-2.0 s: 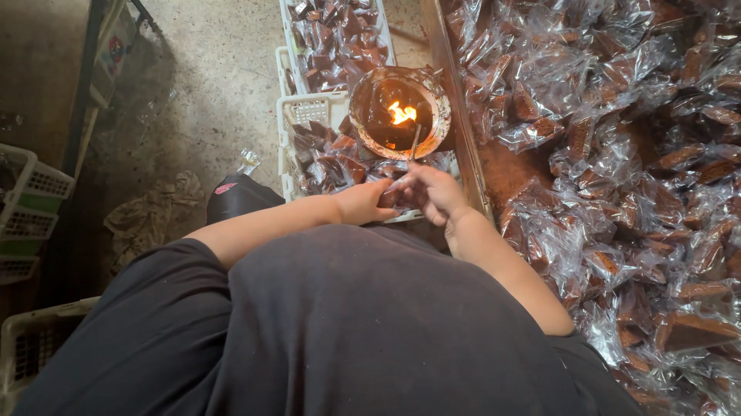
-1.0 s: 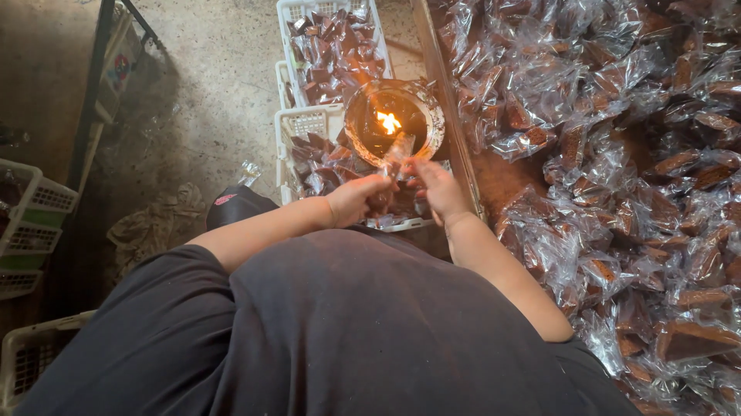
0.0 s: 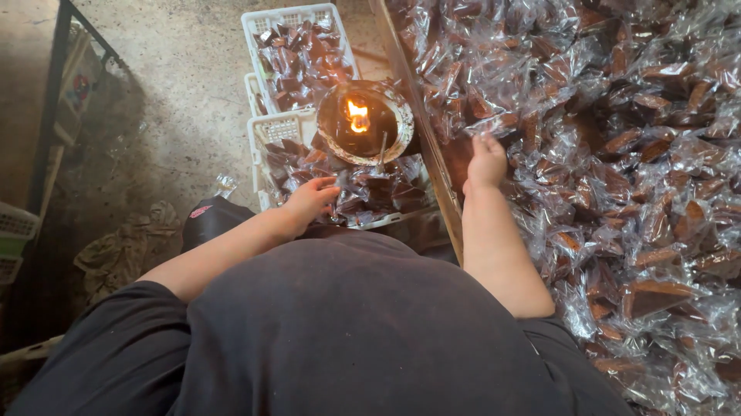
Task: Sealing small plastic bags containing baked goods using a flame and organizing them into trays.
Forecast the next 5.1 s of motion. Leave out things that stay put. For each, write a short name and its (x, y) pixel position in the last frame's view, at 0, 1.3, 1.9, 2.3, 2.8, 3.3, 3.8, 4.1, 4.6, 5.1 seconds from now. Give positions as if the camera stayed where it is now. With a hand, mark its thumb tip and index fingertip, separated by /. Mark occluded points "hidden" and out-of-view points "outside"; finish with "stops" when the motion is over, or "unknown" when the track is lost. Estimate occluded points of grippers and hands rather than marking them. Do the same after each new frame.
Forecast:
cake slice in clear plastic bag: (496, 126) (350, 173) (365, 183) (363, 196) (371, 193) (355, 173) (352, 182) (342, 199) (351, 199) hidden
left hand: (339, 188)/(333, 178) (345, 182)/(339, 164) (341, 184)/(335, 183) (354, 192)/(349, 190) (374, 213)/(365, 198) (361, 159)/(374, 171) (353, 192)/(344, 167) (345, 188)/(338, 185) (273, 178)/(263, 161) (244, 229)/(230, 219)
right hand: (476, 137)/(487, 135) (419, 143)/(410, 148) (387, 157)/(377, 142) (359, 189)/(353, 175) (387, 164)/(380, 169) (405, 151)/(404, 148) (370, 181)/(371, 183) (377, 174)/(381, 191) (384, 168)/(380, 174) (399, 168)/(396, 180)

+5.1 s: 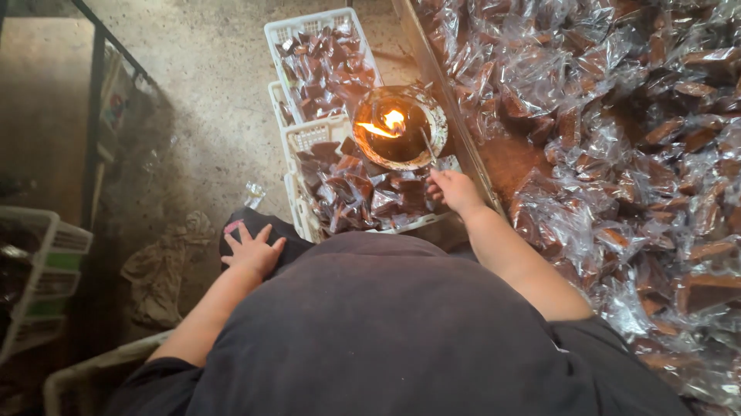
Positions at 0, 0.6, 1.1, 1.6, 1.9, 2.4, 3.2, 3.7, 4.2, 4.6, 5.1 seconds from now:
cake slice in clear plastic bag: hidden (530, 84) (522, 95) (521, 160) (522, 165) (517, 161) (382, 213) (378, 213) (366, 207) (392, 179) (385, 185)
left hand: (283, 237)/(268, 228) (267, 231)/(260, 223) (262, 230)/(257, 222) (263, 229)/(258, 220) (263, 232)/(256, 222) (267, 228)/(253, 213) (371, 213)/(366, 209) (380, 235)/(371, 218) (364, 208)/(375, 205) (335, 188)/(336, 169) (357, 209)/(363, 219)
right hand: (432, 170)/(430, 182) (517, 97)/(559, 72) (506, 118)/(528, 104) (500, 171)/(522, 152) (547, 162)/(549, 168) (541, 145)/(544, 154) (396, 199)/(384, 184) (395, 191)/(391, 194) (362, 226)/(362, 224) (388, 169)/(391, 183) (386, 161)/(386, 171)

